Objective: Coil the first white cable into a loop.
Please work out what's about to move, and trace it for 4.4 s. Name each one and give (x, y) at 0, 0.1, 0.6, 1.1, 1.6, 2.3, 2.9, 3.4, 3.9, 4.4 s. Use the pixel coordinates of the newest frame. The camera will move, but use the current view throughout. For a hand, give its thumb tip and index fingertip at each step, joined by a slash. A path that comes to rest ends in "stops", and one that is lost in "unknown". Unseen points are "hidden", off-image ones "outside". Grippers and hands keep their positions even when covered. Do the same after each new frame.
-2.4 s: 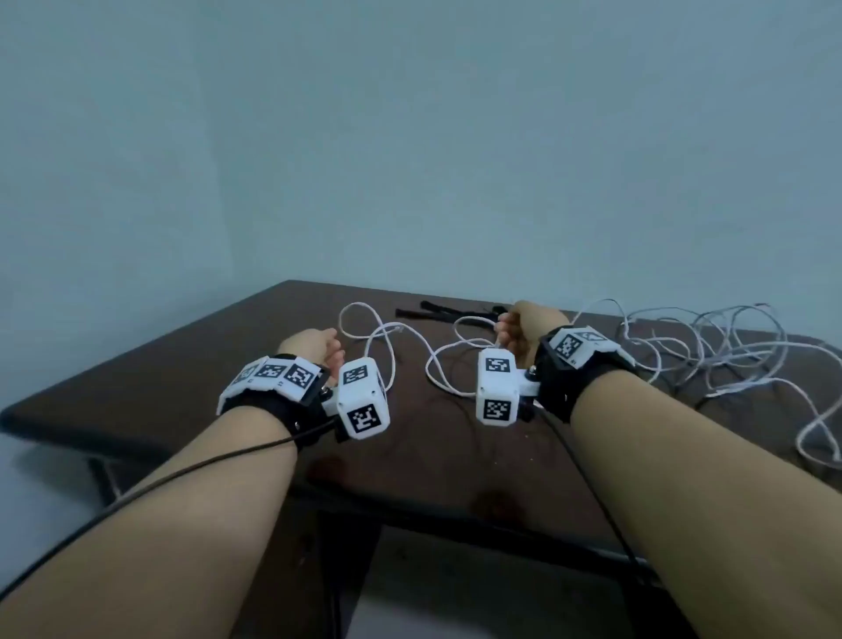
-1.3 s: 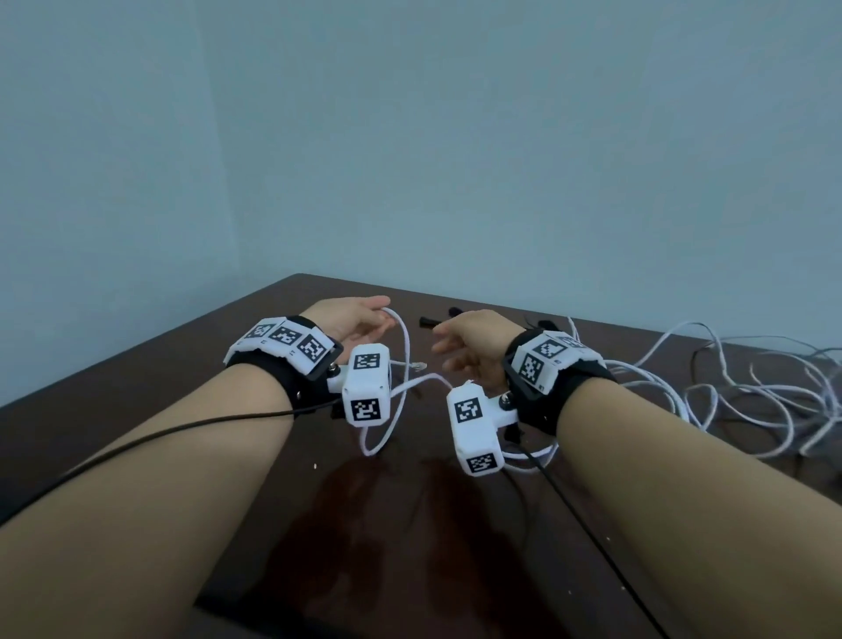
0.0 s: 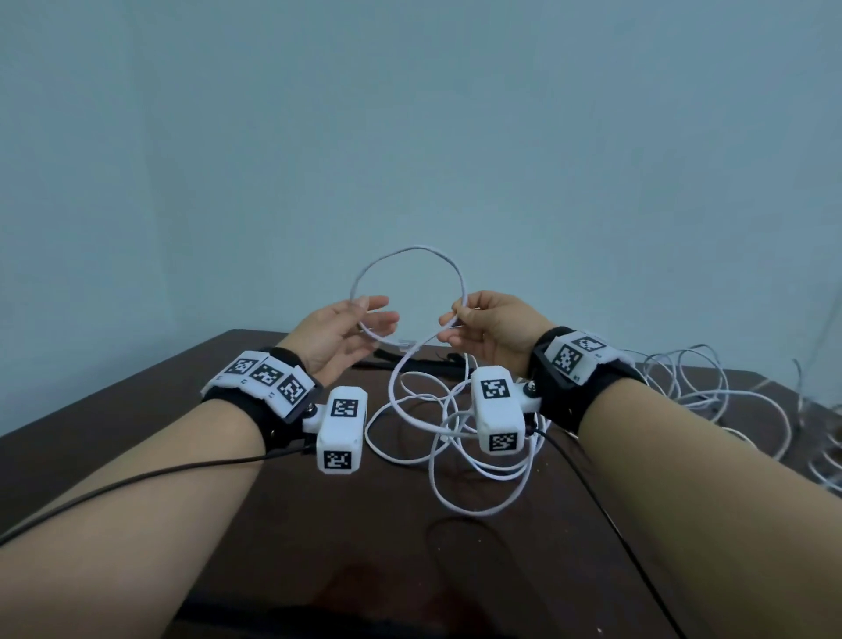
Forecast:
white cable: (434, 382) (439, 385) (441, 401) (430, 410) (432, 401) (416, 384) (419, 392) (435, 387) (434, 390) (425, 375)
left hand: (366, 300)/(385, 303) (381, 303)/(402, 303) (417, 313)/(421, 309) (363, 326)/(372, 323) (381, 302)/(388, 318) (344, 285)/(357, 293) (362, 297)/(380, 301) (400, 316)/(417, 326) (404, 296)/(408, 322) (361, 274)/(372, 304)
right hand: (455, 308)/(454, 309) (464, 314)/(460, 318) (459, 335)/(452, 337) (438, 321)/(431, 332) (442, 318)/(447, 338) (427, 328)/(425, 360) (388, 366)/(406, 378) (406, 319)/(434, 311) (429, 291)/(441, 327) (449, 311)/(442, 328)

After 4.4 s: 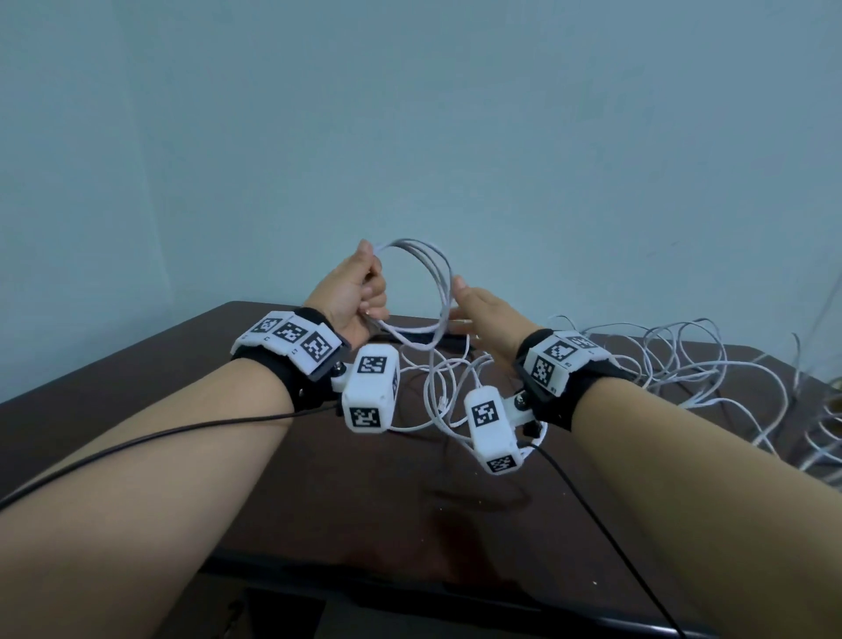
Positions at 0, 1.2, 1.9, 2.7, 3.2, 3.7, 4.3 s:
white cable: (428, 343) (420, 347) (441, 351) (442, 343) (409, 314) (399, 327) (439, 346)
left hand: (363, 238)/(375, 268) (390, 247)/(393, 268) (408, 247)/(426, 279) (399, 244)/(402, 280) (333, 234)/(350, 264) (360, 248)/(361, 279) (416, 262)/(420, 308)
right hand: (453, 276)/(444, 296) (434, 339)/(453, 354) (419, 282)/(427, 261) (469, 241)/(458, 278) (424, 446)/(426, 432) (426, 331)/(426, 343) (449, 266)/(462, 278)

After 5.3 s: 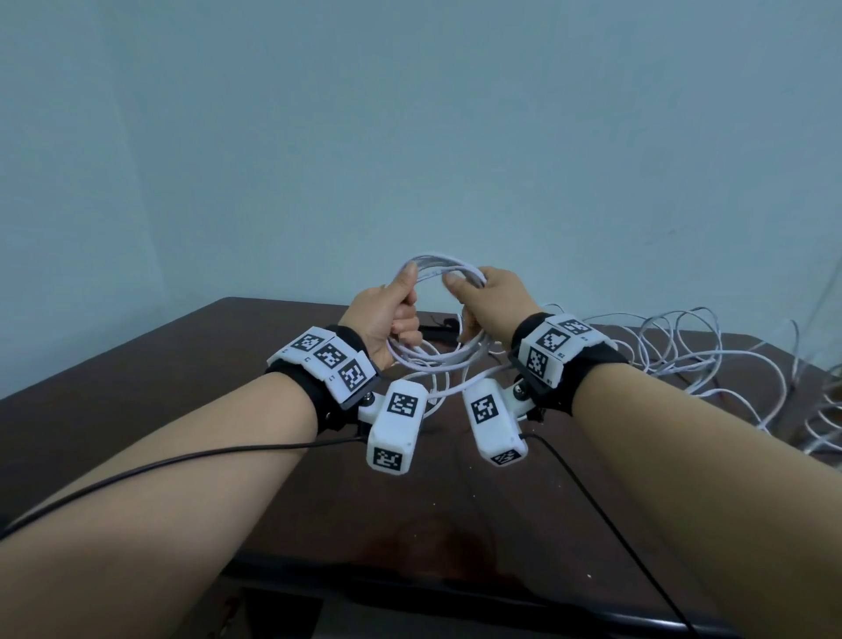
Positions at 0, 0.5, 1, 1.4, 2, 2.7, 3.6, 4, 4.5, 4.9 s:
white cable: (438, 336) (437, 338) (425, 319) (395, 304) (391, 320) (419, 342) (428, 332) (425, 332) (431, 332) (431, 319)
left hand: (413, 262)/(410, 295) (414, 274)/(428, 294) (352, 228)/(357, 279) (314, 219)/(324, 267) (347, 238)/(339, 280) (382, 247)/(379, 306) (398, 258)/(393, 292) (374, 250)/(381, 307) (383, 251)/(383, 311) (382, 241)/(386, 282)
right hand: (443, 275)/(461, 295) (469, 248)/(476, 299) (422, 320)/(437, 321) (417, 348)/(435, 402) (422, 379)/(415, 381) (442, 271)/(444, 271) (450, 265)/(463, 302) (443, 267)/(455, 304) (451, 254)/(463, 309) (464, 248)/(456, 310)

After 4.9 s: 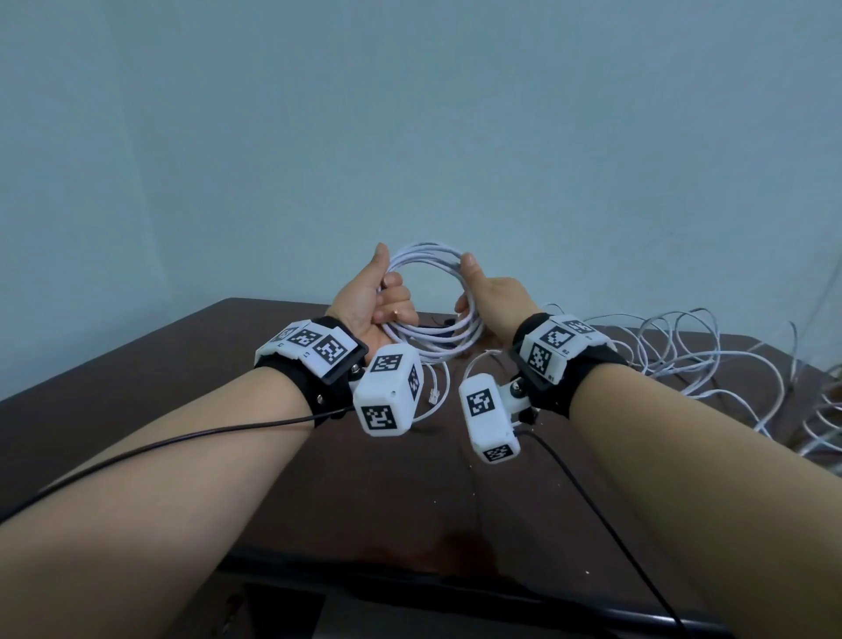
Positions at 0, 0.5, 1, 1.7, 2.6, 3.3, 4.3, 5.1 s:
white cable: (432, 319) (391, 278) (391, 298) (424, 352) (435, 354) (411, 321) (400, 343) (409, 344)
left hand: (383, 242)/(387, 282) (308, 204)/(317, 239) (344, 217)/(345, 251) (427, 289)/(428, 308) (407, 262)/(385, 307) (350, 250)/(344, 287) (391, 281)/(373, 315) (399, 277)/(394, 310)
right hand: (464, 249)/(456, 310) (481, 347)/(479, 359) (477, 350)/(464, 354) (399, 334)/(413, 325) (437, 296)/(439, 323) (448, 320)/(455, 337) (496, 234)/(491, 217) (439, 386)/(426, 390)

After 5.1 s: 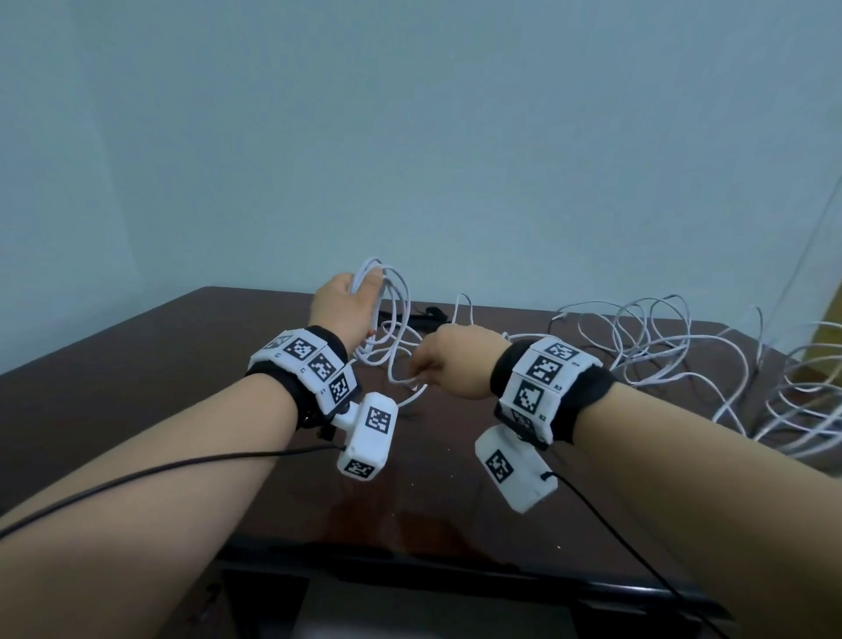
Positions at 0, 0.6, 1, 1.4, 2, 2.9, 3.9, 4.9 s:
white cable: (387, 329) (411, 361) (424, 362) (434, 367) (421, 348) (385, 318) (431, 352) (417, 327)
left hand: (376, 262)/(371, 295) (407, 278)/(403, 312) (438, 287)/(417, 317) (455, 300)/(439, 326) (408, 273)/(392, 308) (340, 257)/(342, 288) (421, 271)/(413, 313) (384, 253)/(379, 291)
right hand: (416, 370)/(404, 375) (398, 331)/(411, 329) (405, 326)/(411, 276) (422, 315)/(447, 324) (448, 308)/(453, 305) (444, 383)/(418, 384) (421, 296)/(439, 275) (448, 275)/(445, 314)

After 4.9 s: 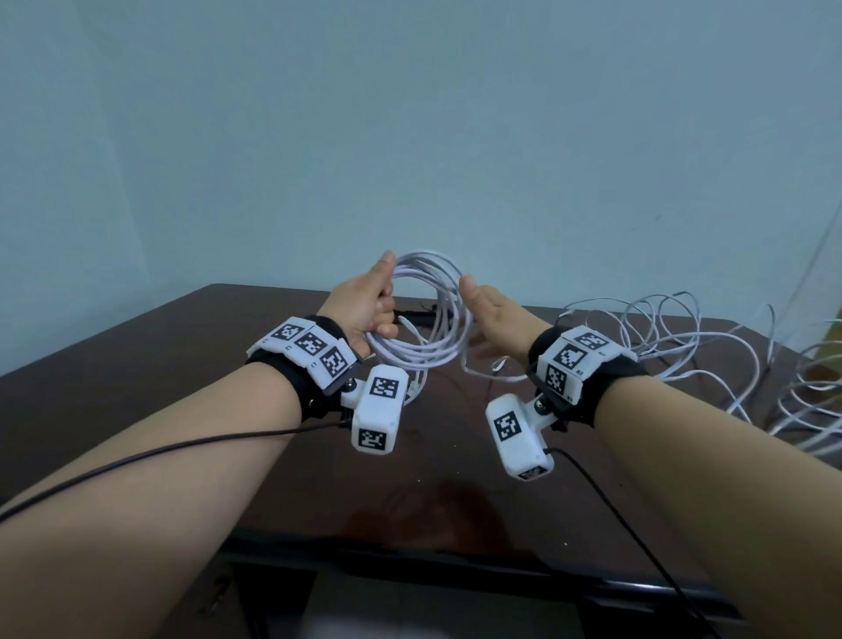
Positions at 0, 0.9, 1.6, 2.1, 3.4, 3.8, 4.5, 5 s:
white cable: (424, 323) (374, 300) (411, 344) (433, 355) (356, 309) (364, 310) (401, 347) (436, 348)
left hand: (391, 249)/(385, 287) (313, 247)/(341, 282) (411, 277)/(405, 298) (442, 282)/(433, 320) (311, 260)/(325, 282) (322, 255)/(330, 284) (400, 291)/(409, 303) (428, 264)/(438, 303)
right hand: (454, 271)/(451, 310) (460, 316)/(467, 304) (415, 326)/(412, 329) (416, 325)/(441, 263) (473, 331)/(478, 329) (485, 304)/(504, 330) (413, 329)/(402, 312) (420, 299)/(430, 271)

